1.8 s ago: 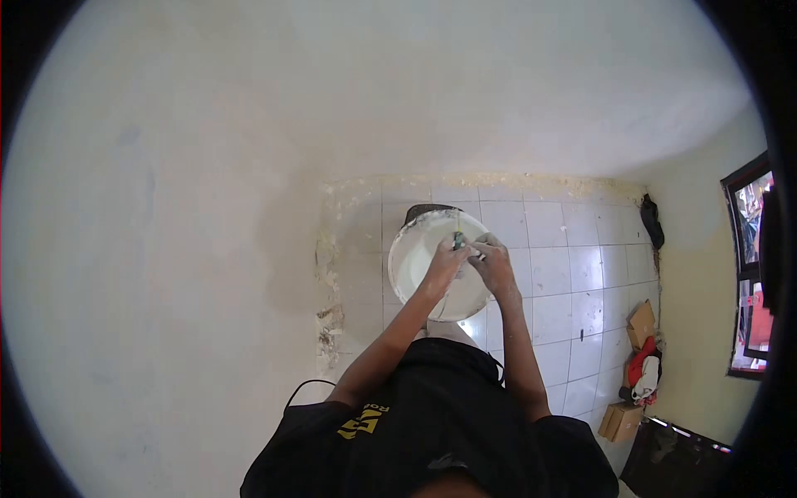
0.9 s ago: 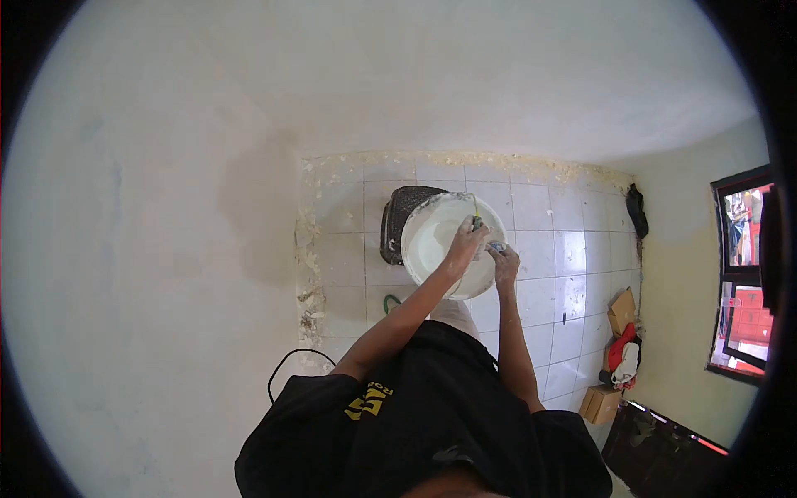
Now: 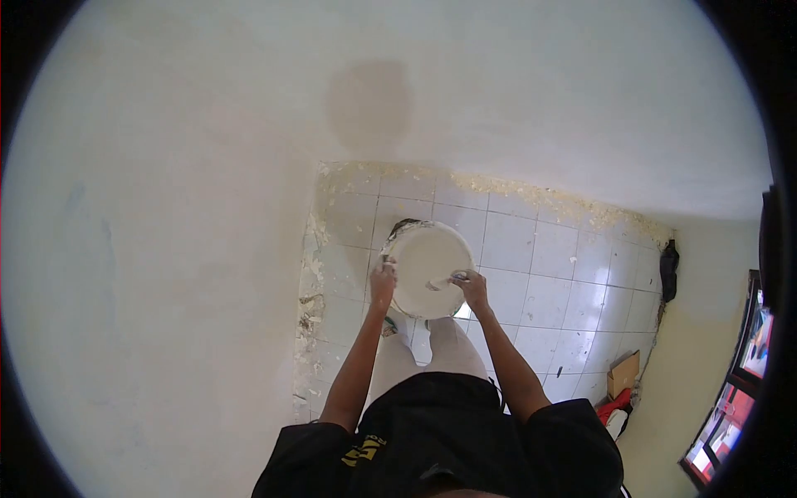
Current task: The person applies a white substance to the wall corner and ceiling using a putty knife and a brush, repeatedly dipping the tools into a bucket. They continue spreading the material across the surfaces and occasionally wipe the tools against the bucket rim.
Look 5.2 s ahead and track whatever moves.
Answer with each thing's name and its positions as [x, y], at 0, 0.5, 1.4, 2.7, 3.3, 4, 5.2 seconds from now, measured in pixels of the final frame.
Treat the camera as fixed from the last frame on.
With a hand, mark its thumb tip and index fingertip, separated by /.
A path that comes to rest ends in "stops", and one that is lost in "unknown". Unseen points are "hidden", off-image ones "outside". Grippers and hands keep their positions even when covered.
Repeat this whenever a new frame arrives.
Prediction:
paint-covered paintbrush: [446, 281] [442, 267] [442, 267] [432, 264] [412, 261] [413, 260] [420, 275]
left hand: [391, 260]/[395, 263] [377, 252]/[380, 253] [466, 91]/[480, 73] [380, 245]/[380, 245] [377, 244]/[378, 250] stops
right hand: [451, 279]/[455, 275] [452, 272]/[455, 267] [440, 278]/[445, 273] [436, 263]/[440, 262] [415, 263]/[418, 263] [414, 263]/[417, 260] [428, 274]/[428, 276]

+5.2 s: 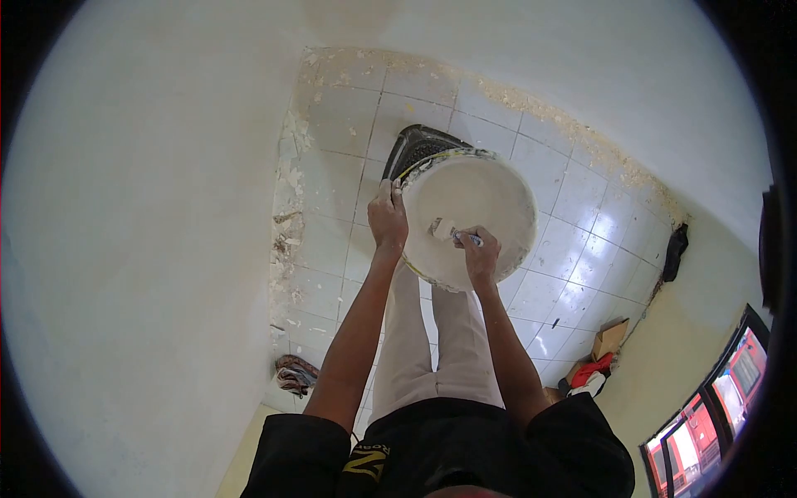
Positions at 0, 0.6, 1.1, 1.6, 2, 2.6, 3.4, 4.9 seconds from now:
paint-covered paintbrush: [452, 233] [444, 229] [455, 225] [457, 231] [451, 233] [460, 227] [482, 241] [504, 8]
right hand: [465, 234]/[464, 235] [458, 218]/[456, 223] [461, 224]/[463, 215] [475, 224]/[471, 227] [462, 229]/[462, 228] [466, 235]/[465, 228] [503, 269]/[499, 262] [496, 25]/[494, 29]

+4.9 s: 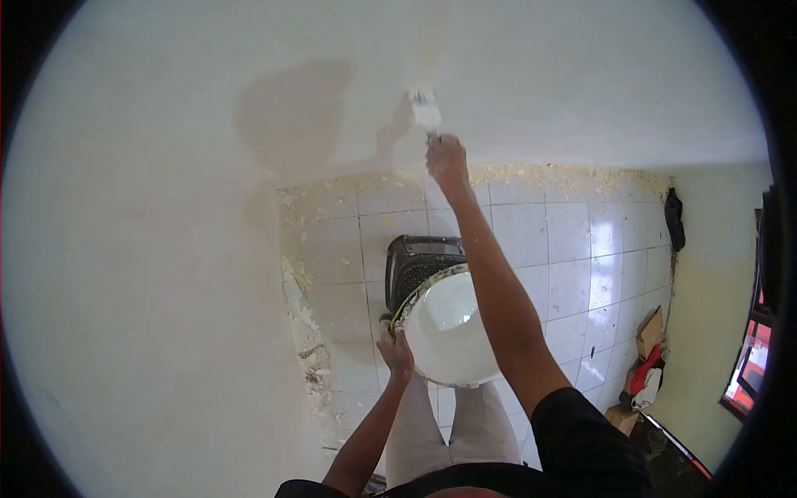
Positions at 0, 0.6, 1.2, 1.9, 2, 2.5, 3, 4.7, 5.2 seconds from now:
paint-covered paintbrush: [428, 118] [437, 53] outside outside outside [440, 122] [439, 39] [431, 93] [453, 99]
left hand: [396, 327]/[396, 329] [408, 299]/[403, 302] [411, 275]/[406, 284] [409, 277]/[407, 285] [410, 277]/[407, 285] [409, 276]/[407, 285] [408, 275]/[409, 283] stops
right hand: [428, 139]/[428, 144] [437, 84]/[437, 86] [432, 10]/[430, 30] [451, 23]/[453, 33] outside/[463, 11] [442, 144]/[443, 146] [439, 70]/[440, 75] [432, 114]/[437, 119] [452, 121]/[454, 124]

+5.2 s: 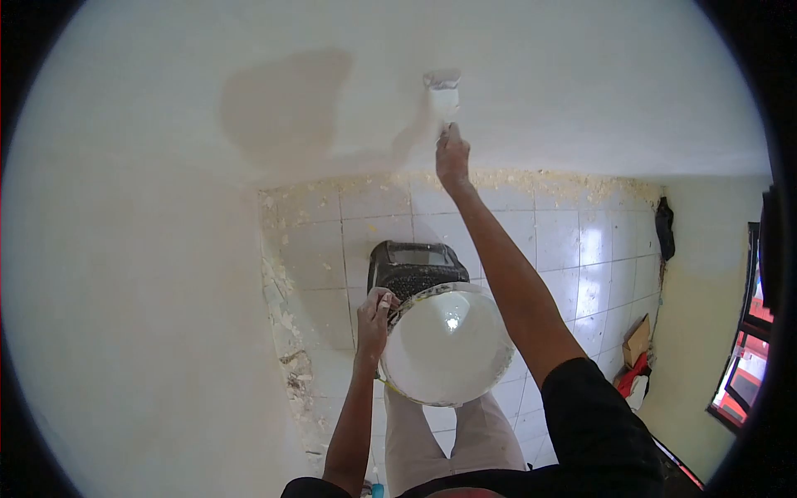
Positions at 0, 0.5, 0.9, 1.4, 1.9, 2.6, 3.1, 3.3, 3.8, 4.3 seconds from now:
paint-covered paintbrush: [445, 103] [416, 128] [419, 119] [423, 147] [471, 350] [422, 348] [467, 334] [455, 229] [412, 144] [417, 105]
left hand: [386, 295]/[394, 299] [388, 294]/[396, 297] [389, 293]/[395, 296] [382, 299]/[388, 300] [376, 333]/[380, 333] [378, 328]/[380, 332] [374, 324]/[380, 326] [378, 315]/[378, 313] stops
right hand: [442, 127]/[444, 131] [411, 146]/[408, 149] [420, 142]/[418, 148] [433, 177]/[431, 180] [489, 352]/[494, 349] [440, 340]/[443, 337] [490, 348]/[486, 359] [465, 258]/[459, 267] [409, 148]/[407, 158] [414, 127]/[409, 135]

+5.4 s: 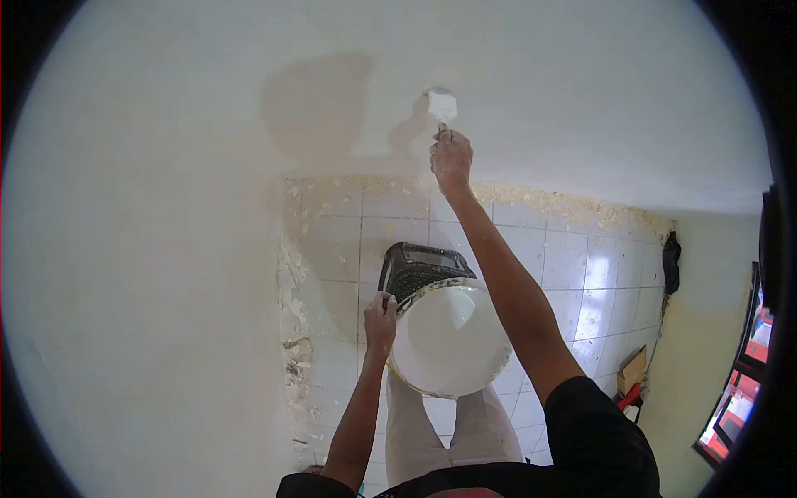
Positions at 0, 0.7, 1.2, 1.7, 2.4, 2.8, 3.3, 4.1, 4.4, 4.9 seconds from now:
paint-covered paintbrush: [443, 110] [451, 160] outside [503, 26] [446, 91] [480, 118] [470, 347] [440, 328] [436, 324] [429, 334]
left hand: [390, 299]/[390, 300] [391, 299]/[391, 300] [392, 300]/[391, 303] [392, 301]/[391, 304] [391, 299]/[390, 303] [389, 307]/[385, 310] [391, 318]/[390, 318] [393, 316]/[388, 325] stops
right hand: [442, 126]/[433, 142] [451, 165]/[449, 173] [532, 32]/[513, 43] [507, 56]/[491, 73] [442, 131]/[443, 125] [498, 164]/[481, 181] [490, 356]/[495, 360] [449, 336]/[447, 334] [447, 335]/[446, 332] [444, 340]/[447, 335]

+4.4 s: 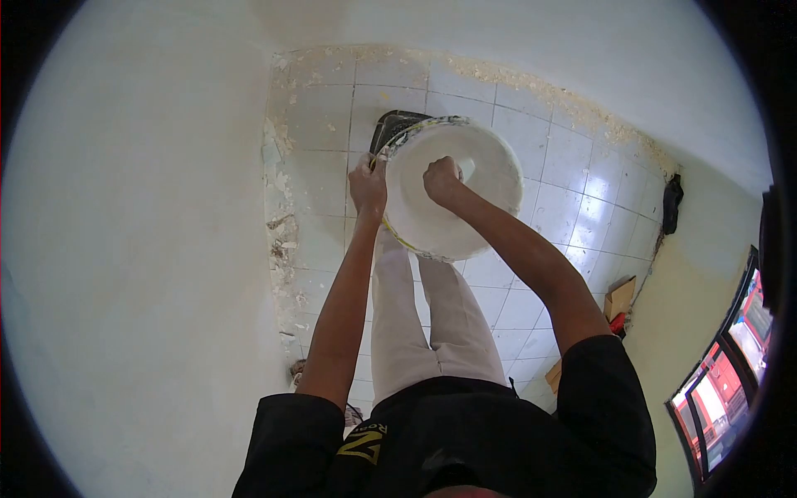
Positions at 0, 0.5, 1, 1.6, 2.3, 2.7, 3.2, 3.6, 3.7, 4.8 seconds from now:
paint-covered paintbrush: [432, 176] [423, 188] [463, 214] [265, 91] outside hidden [238, 9] hidden hidden hidden
left hand: [385, 152]/[378, 167] [385, 153]/[377, 167] [374, 161]/[373, 167] [280, 150]/[289, 151] [172, 93]/[177, 93] [172, 83]/[180, 81] [189, 86]/[195, 86] [182, 76]/[189, 75] [176, 71]/[182, 69] [171, 41]/[175, 40]
right hand: [444, 189]/[443, 186] [440, 196]/[443, 191] [485, 235]/[481, 244] [280, 123]/[278, 129] [176, 1]/[176, 5] outside [239, 17]/[234, 29] unknown

